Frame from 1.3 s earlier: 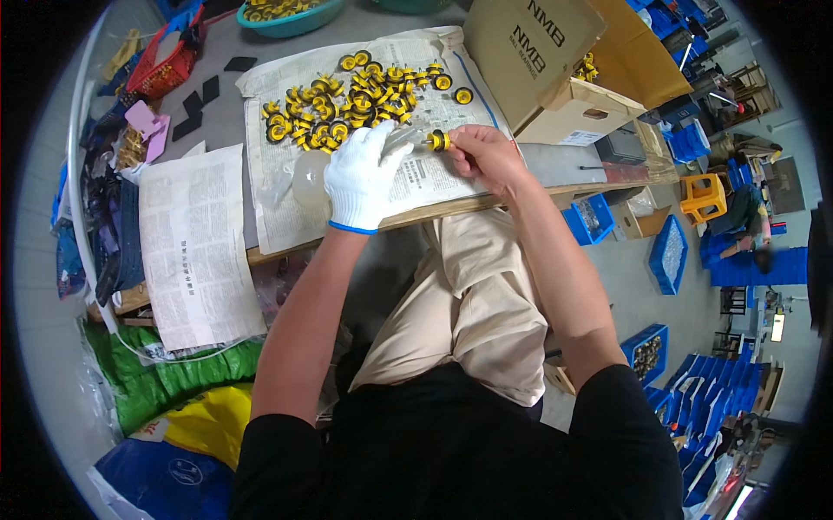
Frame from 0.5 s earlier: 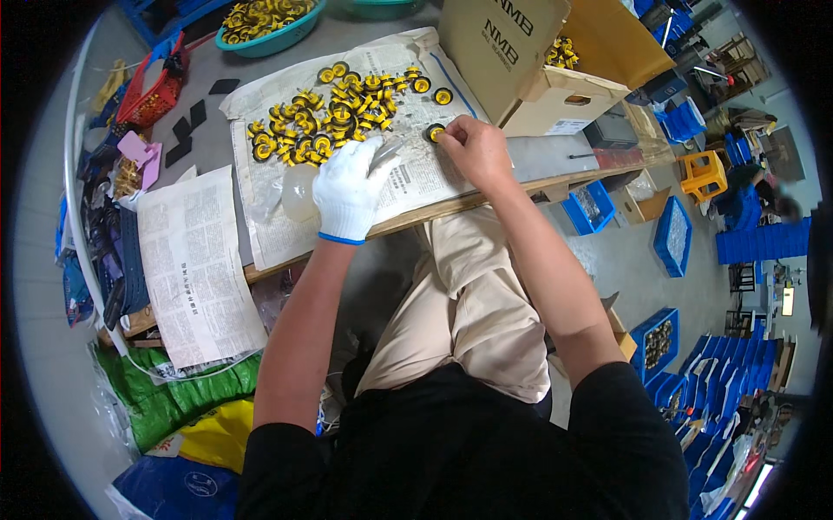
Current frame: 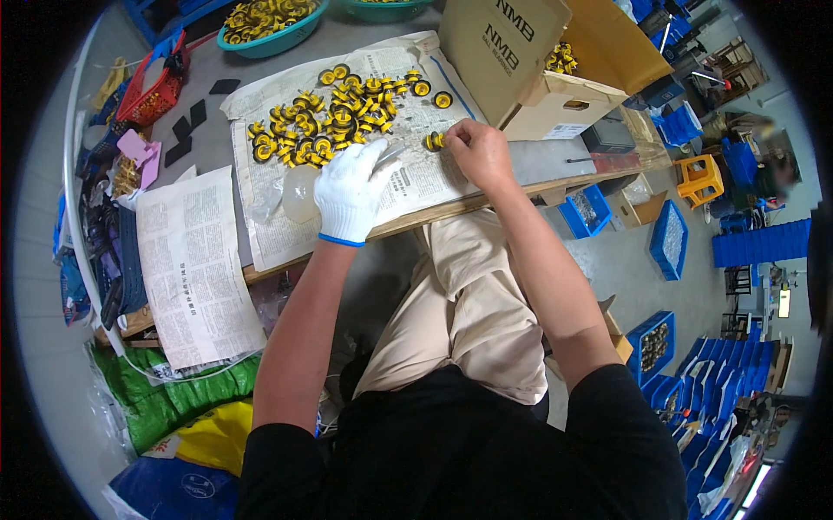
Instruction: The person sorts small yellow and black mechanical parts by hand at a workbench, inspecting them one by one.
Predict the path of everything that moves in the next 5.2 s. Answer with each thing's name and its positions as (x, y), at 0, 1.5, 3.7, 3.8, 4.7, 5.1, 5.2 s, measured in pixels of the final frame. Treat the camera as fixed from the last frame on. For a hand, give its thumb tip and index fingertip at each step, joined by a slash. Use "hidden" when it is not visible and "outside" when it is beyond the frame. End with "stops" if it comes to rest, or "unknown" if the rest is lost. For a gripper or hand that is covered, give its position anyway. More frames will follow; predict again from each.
yellow and black wheel part: (442, 100) (442, 100) (430, 126) (429, 130) (424, 141) (403, 170) (407, 174)
clear plastic squeeze bottle: (389, 153) (390, 158) (380, 165) (381, 164) (375, 161) (365, 163) (363, 164)
left hand: (394, 166)/(383, 145) (399, 169)/(386, 153) (394, 171)/(378, 152) (394, 170)/(378, 152) (393, 175)/(379, 142) (404, 194)/(397, 149) (409, 194)/(402, 153)
right hand: (450, 139)/(451, 138) (429, 138)/(428, 149) (447, 122)/(450, 124) (447, 124)/(449, 125) (441, 131)/(440, 133) (431, 164)/(433, 165) (436, 169)/(438, 169)

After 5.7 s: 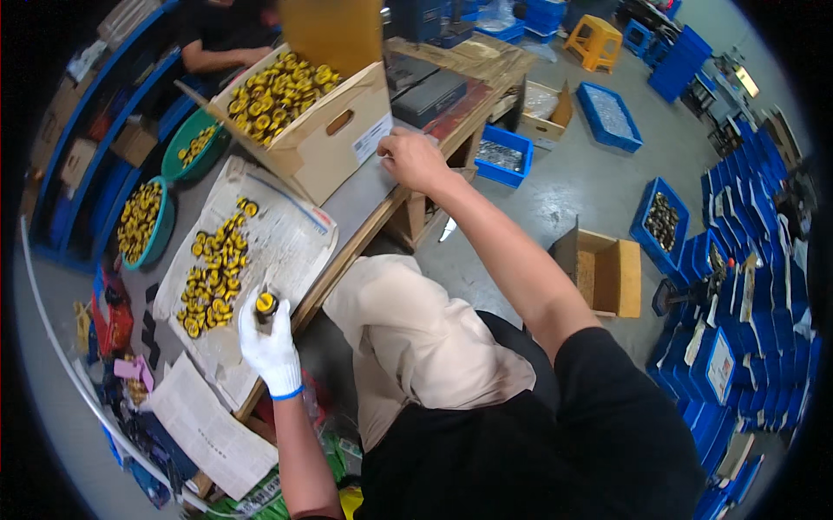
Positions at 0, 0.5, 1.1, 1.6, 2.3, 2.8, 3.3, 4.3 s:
yellow and black wheel part: (265, 304) (253, 314) (241, 325) (238, 364) (248, 364) (242, 368) (230, 376) (225, 400)
long thin metal rod: (397, 146) (375, 100) (314, 116) (289, 225) (277, 277) (274, 277) (281, 264) (380, 150)
left hand: (281, 304)/(257, 290) (268, 311)/(246, 298) (253, 324)/(233, 312) (253, 363)/(228, 350) (257, 367)/(234, 352) (248, 376)/(228, 357) (238, 375)/(216, 365) (241, 398)/(230, 385)
right hand: (379, 165)/(379, 161) (374, 111)/(378, 99) (310, 130)/(313, 127) (283, 230)/(277, 233) (272, 283)/(268, 281) (271, 282)/(267, 283) (274, 279)/(271, 280) (384, 143)/(377, 140)

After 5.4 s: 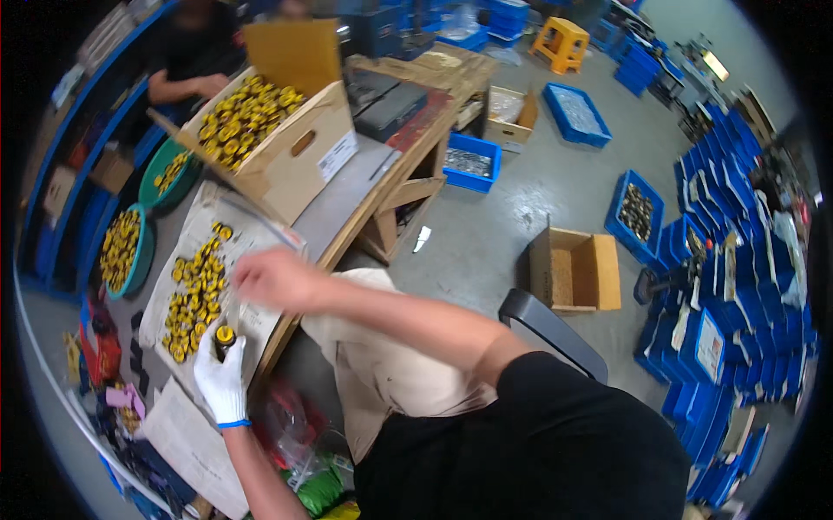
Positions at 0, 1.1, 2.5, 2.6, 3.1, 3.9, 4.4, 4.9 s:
yellow and black wheel part: (225, 335) (250, 277) (251, 248) (252, 252) (251, 268) (253, 272) stops
left hand: (236, 344)/(217, 326) (218, 336)/(203, 324) (249, 312)/(228, 299) (247, 312)/(225, 299) (250, 309)/(228, 298) (251, 309)/(234, 299) (251, 309)/(235, 300) (242, 304)/(221, 297)
right hand: (247, 288)/(247, 280) (252, 266)/(260, 265) (256, 243)/(257, 250) (257, 245)/(258, 253) (254, 257)/(257, 267) (254, 262)/(259, 271) (255, 261)/(260, 273) (255, 263)/(266, 274)

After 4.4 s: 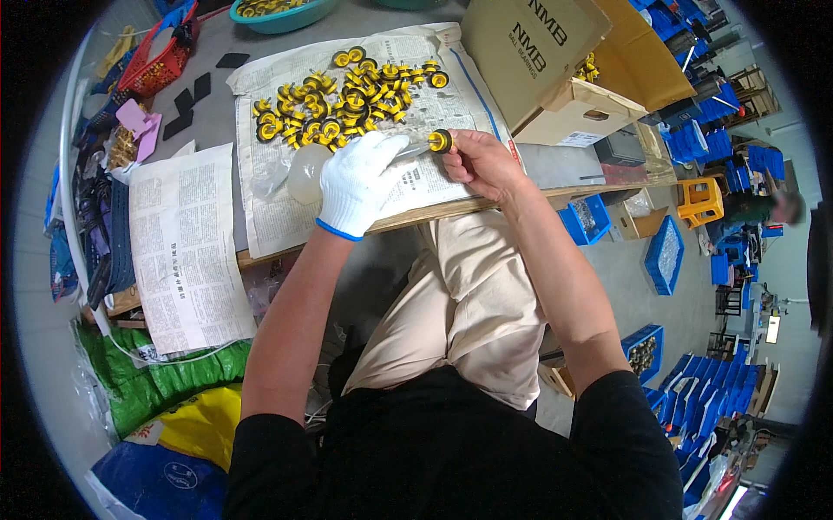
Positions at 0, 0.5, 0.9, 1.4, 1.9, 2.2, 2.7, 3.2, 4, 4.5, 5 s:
yellow and black wheel part: (440, 140) (440, 144) (439, 130) (424, 119) (440, 130) (460, 132) (447, 133) (437, 135) (440, 138) (443, 137) (601, 85)
left hand: (410, 166)/(403, 142) (406, 153)/(392, 126) (403, 155)/(392, 130) (400, 152)/(392, 132) (400, 154)/(391, 134) (401, 155)/(390, 133) (409, 161)/(400, 132) (415, 162)/(406, 134) (413, 162)/(404, 142) (412, 154)/(399, 132) (405, 159)/(393, 135)
right hand: (447, 131)/(442, 146) (448, 133)/(449, 153) (449, 120)/(452, 120) (422, 130)/(425, 120) (442, 131)/(446, 126) (471, 134)/(475, 133) (462, 128)/(457, 136) (451, 131)/(445, 139) (449, 131)/(446, 145) (453, 129)/(447, 143) (614, 89)/(602, 96)

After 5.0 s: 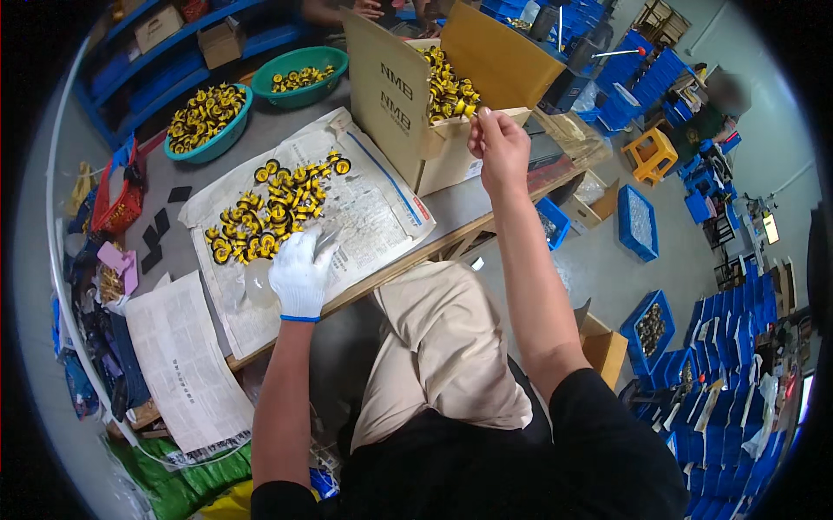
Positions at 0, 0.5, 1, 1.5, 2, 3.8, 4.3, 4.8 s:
yellow and black wheel part: hidden hidden (329, 184) (359, 209) (351, 214) (372, 212) (362, 218) (361, 226)
right hand: (483, 109)/(475, 121) (395, 162)/(393, 171) (331, 189)/(332, 188) (370, 202)/(374, 207) (362, 207)/(360, 214) (376, 199)/(380, 199) (356, 228)/(363, 211) (372, 222)/(374, 218)

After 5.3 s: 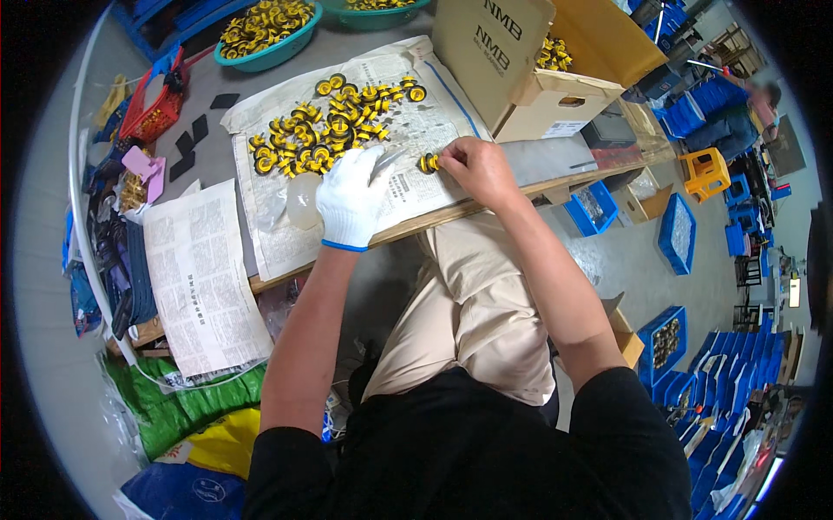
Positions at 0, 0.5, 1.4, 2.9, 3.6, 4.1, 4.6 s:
yellow and black wheel part: (428, 164) (430, 143) (425, 150) hidden hidden hidden hidden
yellow and black wheel part: (381, 134) (381, 134) (381, 134) (381, 134) (388, 135) (416, 144) (420, 143)
left hand: (388, 168)/(379, 149) (399, 176)/(385, 151) (403, 177)/(390, 159) (404, 175)/(387, 158) (397, 171)/(380, 153) (391, 172)/(381, 150) (401, 174)/(387, 151)
right hand: (444, 161)/(449, 160) (443, 139)/(438, 146) (434, 142)/(431, 155) (569, 73)/(556, 85) (400, 141)/(403, 140) (428, 138)/(429, 141) (433, 138)/(428, 147)

